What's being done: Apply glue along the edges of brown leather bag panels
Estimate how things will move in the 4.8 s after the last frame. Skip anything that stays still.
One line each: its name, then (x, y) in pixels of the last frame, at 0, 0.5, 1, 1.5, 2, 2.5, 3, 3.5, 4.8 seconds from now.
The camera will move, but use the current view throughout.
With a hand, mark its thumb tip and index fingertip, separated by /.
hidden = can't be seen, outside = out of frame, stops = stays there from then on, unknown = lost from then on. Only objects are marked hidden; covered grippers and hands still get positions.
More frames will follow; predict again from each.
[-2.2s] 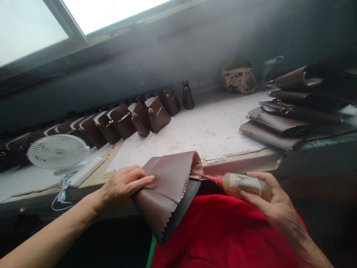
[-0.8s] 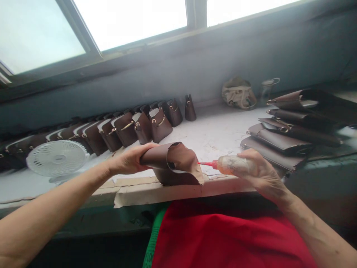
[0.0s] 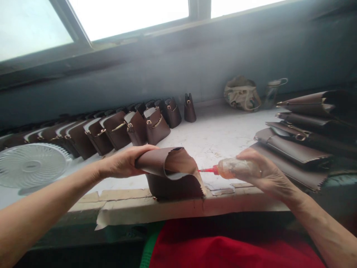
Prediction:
brown leather bag shell with serrated edge: (172, 173) (172, 174) (171, 180) (171, 192) (171, 192) (170, 193) (168, 203) (166, 189) (172, 183)
glue bottle with red nozzle: (234, 169) (232, 166) (235, 173) (240, 176) (244, 185) (245, 185) (250, 190) (248, 186) (239, 194)
left hand: (151, 170)/(163, 151) (152, 172)/(164, 152) (150, 170)/(164, 157) (147, 171)/(165, 162) (147, 171)/(163, 162) (146, 170)/(163, 162) (139, 172)/(160, 163) (141, 167)/(156, 151) (154, 165)/(168, 142)
right hand: (234, 172)/(235, 160) (234, 171)/(235, 160) (234, 176)/(235, 166) (241, 180)/(240, 168) (244, 187)/(243, 175) (248, 191)/(247, 177) (251, 195)/(252, 179) (252, 192)/(254, 177) (242, 197)/(241, 185)

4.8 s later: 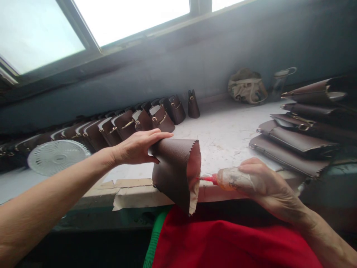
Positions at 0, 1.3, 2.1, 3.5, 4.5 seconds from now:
brown leather bag shell with serrated edge: (176, 171) (168, 171) (165, 180) (165, 184) (164, 188)
glue bottle with red nozzle: (237, 179) (234, 174) (226, 165) (233, 176) (233, 188)
left hand: (159, 156)/(172, 135) (147, 166)/(158, 147) (143, 178)/(156, 160) (139, 181)/(155, 164) (131, 190)/(151, 176)
right hand: (240, 182)/(238, 172) (236, 177)/(238, 165) (224, 170)/(228, 161) (234, 181)/(234, 170) (233, 193)/(236, 180)

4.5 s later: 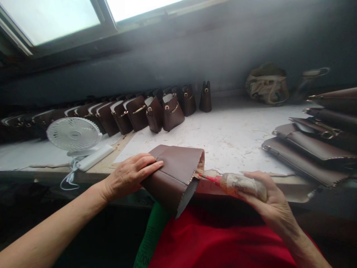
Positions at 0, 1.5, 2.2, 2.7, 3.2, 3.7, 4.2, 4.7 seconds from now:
glue bottle with red nozzle: (240, 185) (237, 192) (237, 195) (238, 189) (237, 203) (238, 193) (237, 213) (236, 209)
left hand: (141, 173)/(162, 162) (141, 173)/(160, 164) (142, 174)/(158, 165) (141, 174)/(157, 166) (144, 176)/(158, 168) (145, 179)/(157, 173) (146, 183)/(157, 175) (147, 184)/(159, 175)
right hand: (240, 190)/(245, 178) (237, 192)/(239, 181) (237, 197)/(240, 186) (238, 193)/(242, 181) (237, 204)/(241, 192) (238, 198)/(242, 187) (237, 214)/(241, 200) (238, 216)/(242, 202)

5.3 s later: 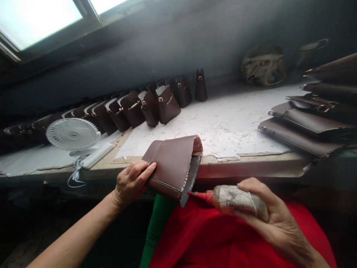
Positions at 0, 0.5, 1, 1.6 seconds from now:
right hand: (236, 202)/(238, 188) (237, 209)/(240, 193) (236, 209)/(239, 194) (234, 214)/(237, 198)

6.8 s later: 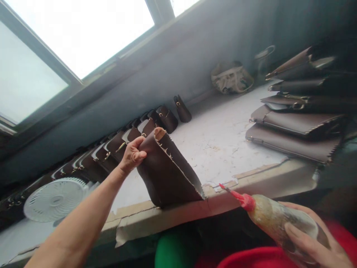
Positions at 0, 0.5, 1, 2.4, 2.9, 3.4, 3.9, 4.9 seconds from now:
brown leather bag shell with serrated edge: (167, 171) (162, 170) (164, 179) (171, 220) (176, 213) (175, 212) (176, 210) (176, 215)
glue bottle with red nozzle: (279, 222) (276, 218) (272, 214) (293, 228) (281, 227) (270, 223) (273, 231) (275, 232)
left hand: (145, 154)/(147, 148) (146, 194)/(145, 157) (148, 197)/(142, 165) (138, 214)/(143, 194) (135, 209)/(155, 188) (139, 207)/(148, 189) (139, 207)/(147, 189) (138, 213)/(147, 194)

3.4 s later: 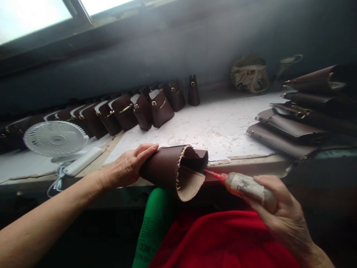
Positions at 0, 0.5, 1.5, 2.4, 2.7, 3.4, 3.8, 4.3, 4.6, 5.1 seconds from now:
brown leather bag shell with serrated edge: (175, 170) (175, 170) (173, 174) (174, 167) (173, 175) (173, 179) (173, 180) (173, 181) stops
glue bottle with red nozzle: (248, 189) (248, 194) (248, 195) (250, 181) (254, 192) (252, 195) (250, 197) (250, 201) (249, 201) (253, 206)
left hand: (143, 161)/(159, 146) (142, 161)/(156, 147) (141, 166)/(155, 151) (146, 164)/(154, 144) (140, 167)/(152, 152) (143, 176)/(148, 168) (143, 177)/(146, 170) (142, 178)/(146, 172) (141, 178)/(147, 173) (141, 177)/(152, 175)
right hand: (247, 195)/(256, 183) (248, 198)/(254, 186) (248, 200)/(254, 186) (247, 185)/(258, 173) (253, 194)/(259, 183) (251, 199)/(259, 187) (249, 199)/(256, 189) (248, 202)/(254, 190) (249, 204)/(255, 192) (250, 209)/(256, 195)

